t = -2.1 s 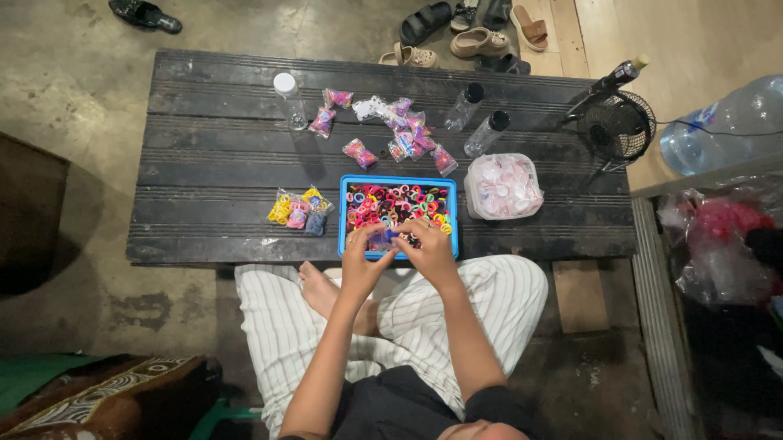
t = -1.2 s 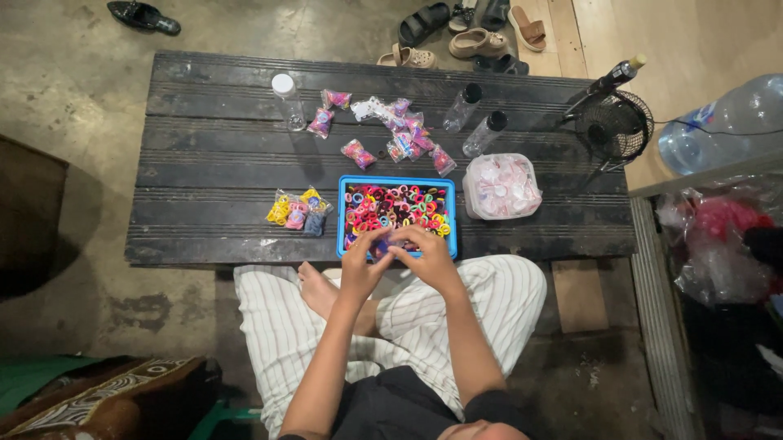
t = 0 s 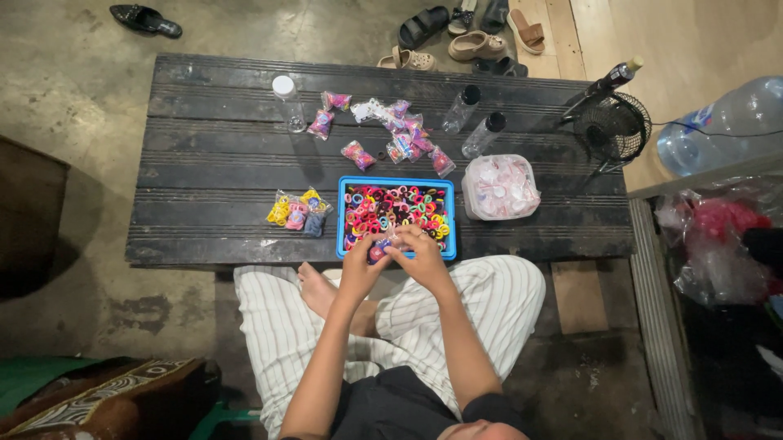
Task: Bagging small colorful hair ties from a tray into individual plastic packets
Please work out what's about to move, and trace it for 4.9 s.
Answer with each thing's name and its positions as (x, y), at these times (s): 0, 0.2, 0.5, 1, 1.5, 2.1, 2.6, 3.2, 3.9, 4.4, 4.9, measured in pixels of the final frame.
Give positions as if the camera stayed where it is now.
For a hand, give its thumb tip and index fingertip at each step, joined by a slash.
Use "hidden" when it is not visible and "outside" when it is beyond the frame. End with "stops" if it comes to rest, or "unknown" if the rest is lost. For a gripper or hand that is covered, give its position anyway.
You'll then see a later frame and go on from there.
clear packet of blue hair ties: (380, 249) (382, 248) (380, 246) (380, 248) (370, 249) (297, 222) (320, 219) (342, 199) stops
small black hair tie: (380, 156) (380, 156) (380, 156) (380, 156) (380, 156) (380, 156) (380, 156) (381, 160) (396, 184) hidden hidden
left hand: (393, 254)/(387, 237) (394, 253)/(386, 235) (395, 252)/(384, 232) (391, 255)/(385, 234) (380, 249)/(378, 236) (316, 234)/(311, 232) (327, 220)/(316, 213) (403, 171)/(388, 177) (405, 200)/(398, 194) (395, 227)/(388, 227) (391, 227)/(391, 228)
right hand: (385, 249)/(391, 246) (385, 249)/(391, 247) (391, 252)/(393, 241) (386, 252)/(386, 242) (379, 259)/(381, 251) (411, 240)/(409, 235) (412, 238)/(410, 233) (409, 243)/(407, 242) (421, 243)/(418, 240) (458, 217)/(461, 210) (501, 167)/(507, 156)

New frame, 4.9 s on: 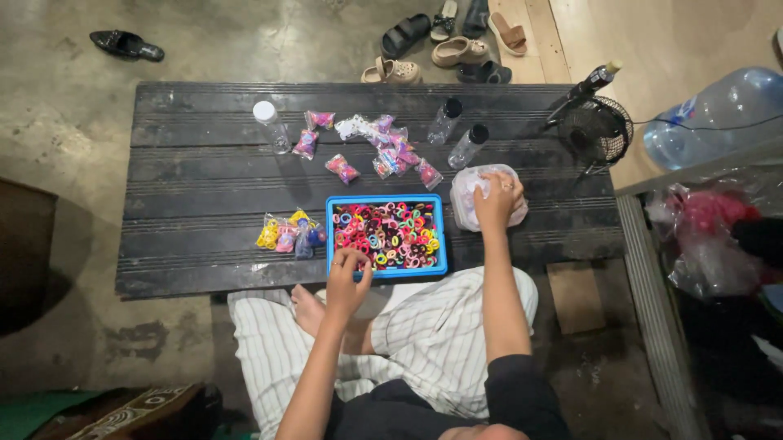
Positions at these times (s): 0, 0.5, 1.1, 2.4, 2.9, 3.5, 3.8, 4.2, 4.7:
clear plastic packet with white label: (487, 186) (496, 197) (399, 249) (380, 248) (370, 248) (370, 251) (369, 250) (383, 236) (391, 241)
left hand: (368, 262)/(368, 263) (368, 263)/(367, 261) (401, 248)/(397, 237) (374, 239)/(369, 242) (357, 235)/(358, 234) (360, 244)/(360, 244) (357, 242)/(359, 243) (355, 246)/(347, 236) (392, 261)/(387, 252)
right hand: (478, 190)/(482, 178) (490, 193)/(491, 189) (398, 247)/(395, 239) (390, 246)/(389, 240) (390, 249)/(386, 245) (392, 247)/(387, 240) (390, 246)/(387, 240) (399, 240)/(399, 236) (388, 246)/(391, 247)

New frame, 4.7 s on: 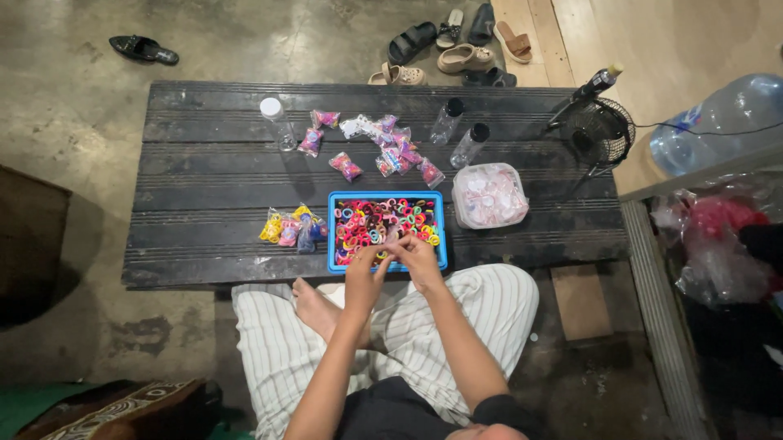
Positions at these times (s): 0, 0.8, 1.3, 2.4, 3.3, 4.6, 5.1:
clear plastic packet with white label: (393, 237) (381, 236) (375, 237) (389, 267) (342, 256) (365, 255) (372, 259)
small green hair tie: hidden hidden hidden hidden (407, 219) (368, 246) hidden
left hand: (393, 256)/(388, 248) (386, 250)/(384, 247) (385, 264)/(388, 241) (398, 275)/(394, 253) (362, 267)/(344, 248) (385, 260)/(367, 241) (392, 269)/(375, 245)
right hand: (390, 243)/(393, 244) (387, 244)/(388, 237) (383, 257)/(383, 240) (392, 262)/(384, 246) (402, 225)/(403, 213) (384, 248)/(376, 237) (389, 242)/(387, 230)

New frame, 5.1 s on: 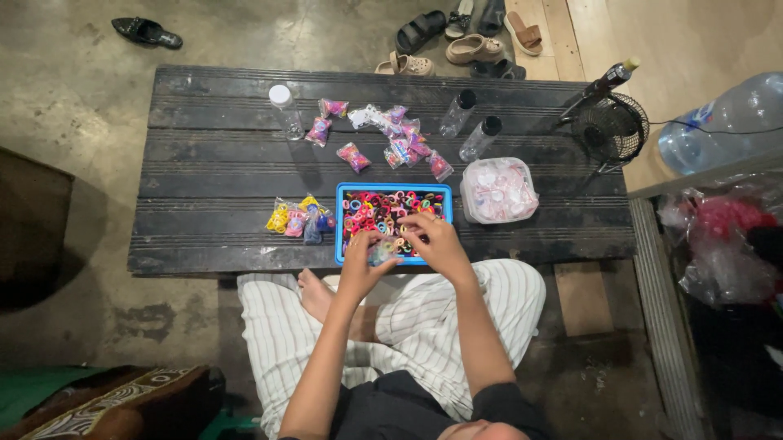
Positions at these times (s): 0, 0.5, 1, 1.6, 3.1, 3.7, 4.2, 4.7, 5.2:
clear plastic packet with white label: (382, 252) (372, 252) (364, 246) (378, 246) (399, 236) (385, 232) (381, 235) stops
small green hair tie: hidden (425, 224) (416, 223) (382, 238) hidden hidden hidden hidden hidden
left hand: (402, 262)/(385, 238) (392, 257)/(379, 246) (388, 252)/(368, 238) (388, 251)/(376, 234) (391, 242)/(383, 226) (382, 234)/(383, 236) (384, 232)/(383, 223) (375, 231)/(376, 224) (364, 230)/(367, 229)
right hand: (401, 235)/(398, 223) (425, 231)/(423, 218) (417, 228)/(418, 220) (387, 244)/(383, 240) (409, 232)/(412, 206) (398, 242)/(398, 217) (392, 241)/(394, 220) (393, 240)/(394, 218) (389, 246)/(389, 223)

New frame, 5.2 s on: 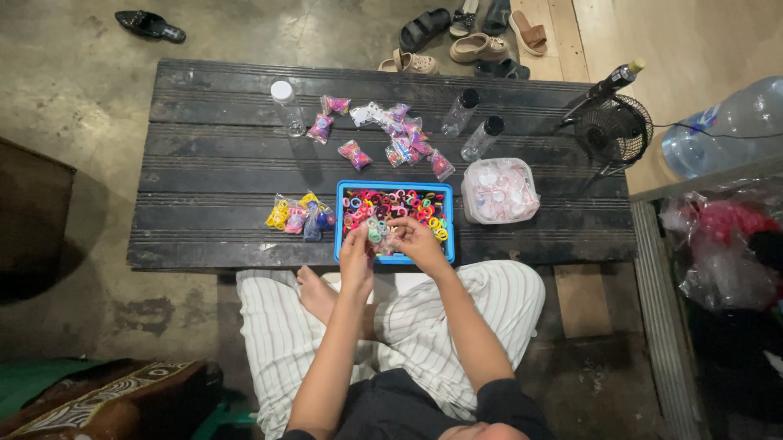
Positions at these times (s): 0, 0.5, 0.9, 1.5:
left hand: (364, 227)/(367, 226) (398, 231)/(397, 230) (385, 229)/(383, 230) (375, 230)/(374, 225)
right hand: (389, 243)/(389, 221) (399, 229)/(399, 210) (391, 236)/(395, 214) (389, 237)/(390, 220)

